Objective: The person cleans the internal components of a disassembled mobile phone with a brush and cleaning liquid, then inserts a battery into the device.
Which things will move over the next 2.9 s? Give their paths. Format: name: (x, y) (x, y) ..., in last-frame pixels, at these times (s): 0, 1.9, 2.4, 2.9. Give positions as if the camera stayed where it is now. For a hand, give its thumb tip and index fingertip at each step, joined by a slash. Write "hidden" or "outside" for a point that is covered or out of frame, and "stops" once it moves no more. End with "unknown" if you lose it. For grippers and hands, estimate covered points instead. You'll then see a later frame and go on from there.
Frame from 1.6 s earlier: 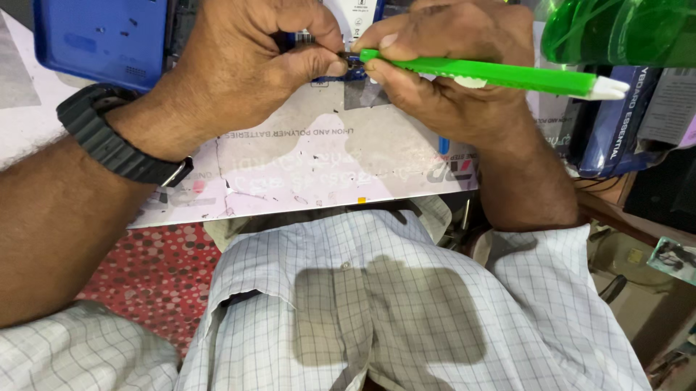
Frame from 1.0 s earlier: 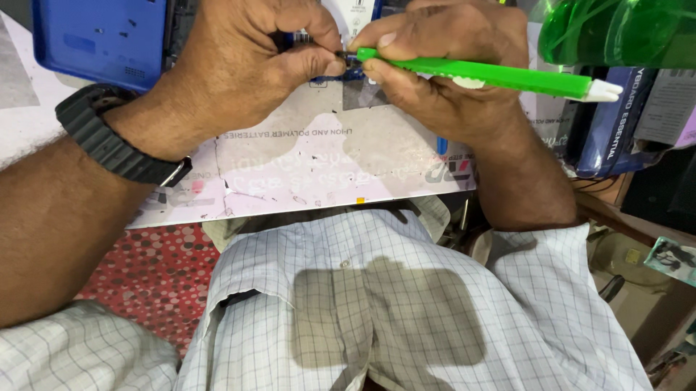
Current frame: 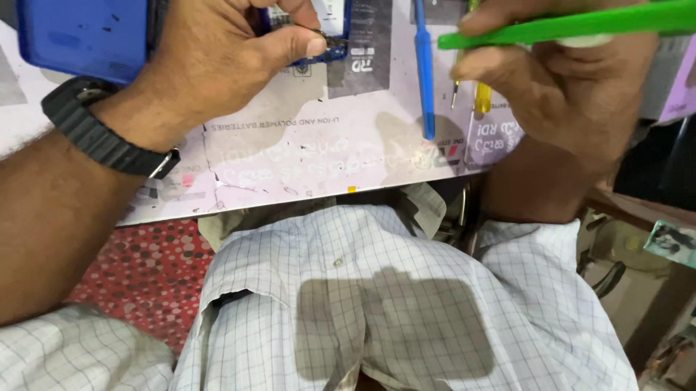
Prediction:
green utility knife: (565, 25) (383, 50) stops
right hand: (462, 59)/(471, 29) (344, 45)/(346, 27) (359, 39)/(375, 25) (393, 101)/(398, 80)

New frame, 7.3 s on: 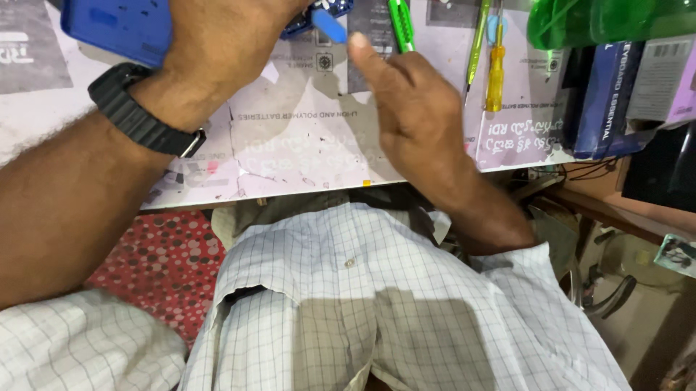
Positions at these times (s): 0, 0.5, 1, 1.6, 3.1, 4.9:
blue toothbrush: (339, 35) (344, 54) (385, 43) (372, 52) (508, 78) hidden
opened blue mobile phone: hidden hidden (326, 18) (322, 23) hidden (328, 47)
right hand: (389, 77)/(367, 44) (388, 93)/(362, 58) (407, 93)/(395, 55) (409, 90)/(393, 57) (364, 44)/(366, 7) (408, 63)/(414, 52)

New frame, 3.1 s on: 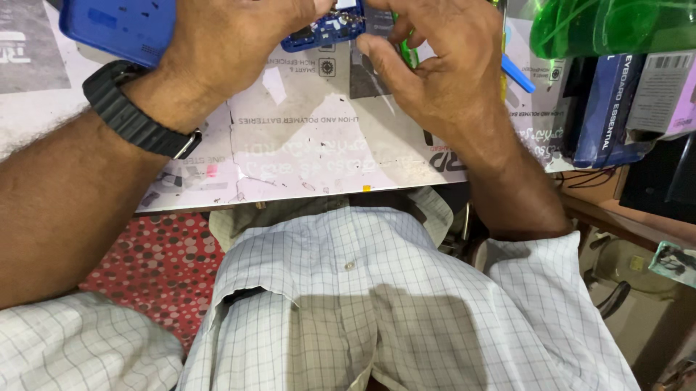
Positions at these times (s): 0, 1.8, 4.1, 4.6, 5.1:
blue toothbrush: (515, 74) hidden hidden (527, 15) outside
opened blue mobile phone: hidden (330, 42) outside stops
right hand: (368, 39)/(371, 1) (413, 58)/(420, 47) (411, 14)/(410, 8) (502, 40)/(508, 17) (527, 18)/outside

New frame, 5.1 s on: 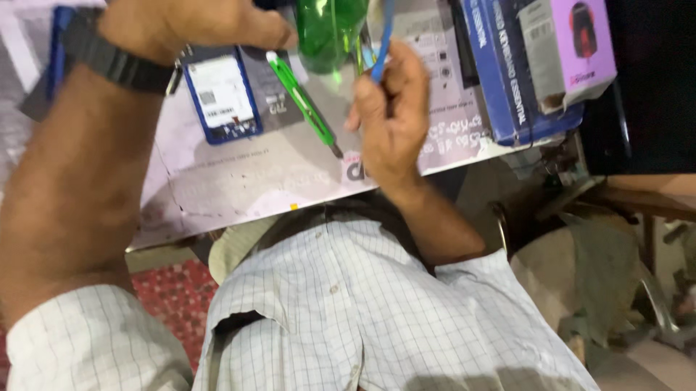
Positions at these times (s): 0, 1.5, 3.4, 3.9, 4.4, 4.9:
blue toothbrush: (383, 49) (371, 13) (309, 108) (296, 93) (291, 119) (301, 136)
opened blue mobile phone: (221, 95) (221, 95) (221, 95) (238, 121) (249, 124) (250, 118)
right hand: (370, 80)/(391, 42) (348, 56)/outside (313, 128)/(314, 96) (286, 97)/(291, 93) (297, 136)/(288, 103) (313, 164)/(305, 132)

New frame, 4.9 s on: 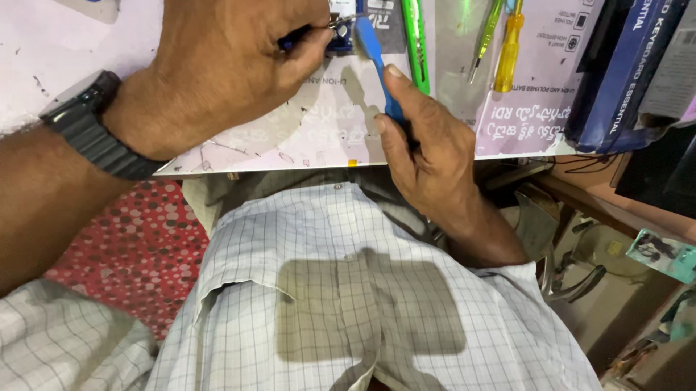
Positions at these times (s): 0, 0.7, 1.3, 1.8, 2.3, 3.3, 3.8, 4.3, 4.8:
blue toothbrush: (382, 74) (371, 68) (367, 61) (365, 62) (367, 62) (366, 65) (371, 61) stops
opened blue mobile phone: (339, 22) (340, 10) (346, 4) stops
right hand: (379, 119)/(396, 72) (368, 116)/(379, 71) stops

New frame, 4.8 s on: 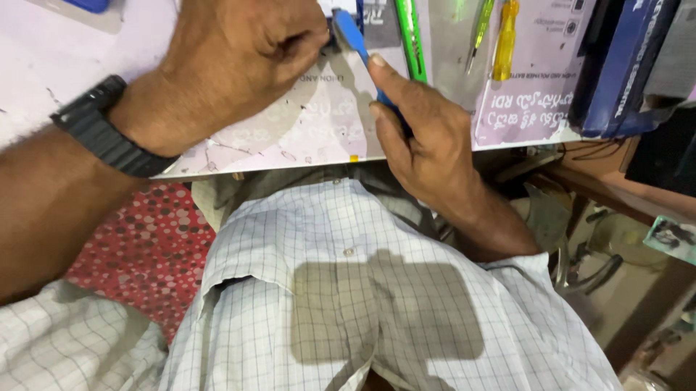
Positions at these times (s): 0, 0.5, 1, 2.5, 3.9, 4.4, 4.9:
blue toothbrush: (367, 61) (364, 57) (374, 67) (407, 55) (389, 40) (397, 41) (398, 46)
left hand: (315, 31)/(302, 49) (308, 30)/(300, 44) (312, 41)/(288, 63) (320, 43)/(311, 42) (316, 42)/(308, 50) (312, 40)/(290, 57) (328, 38)/(310, 52)
right hand: (372, 109)/(375, 66) (377, 106)/(382, 65) (380, 115)/(385, 72) (425, 54)/(413, 36) (428, 42)/(401, 29) (427, 43)/(405, 31) (425, 37)/(402, 25)

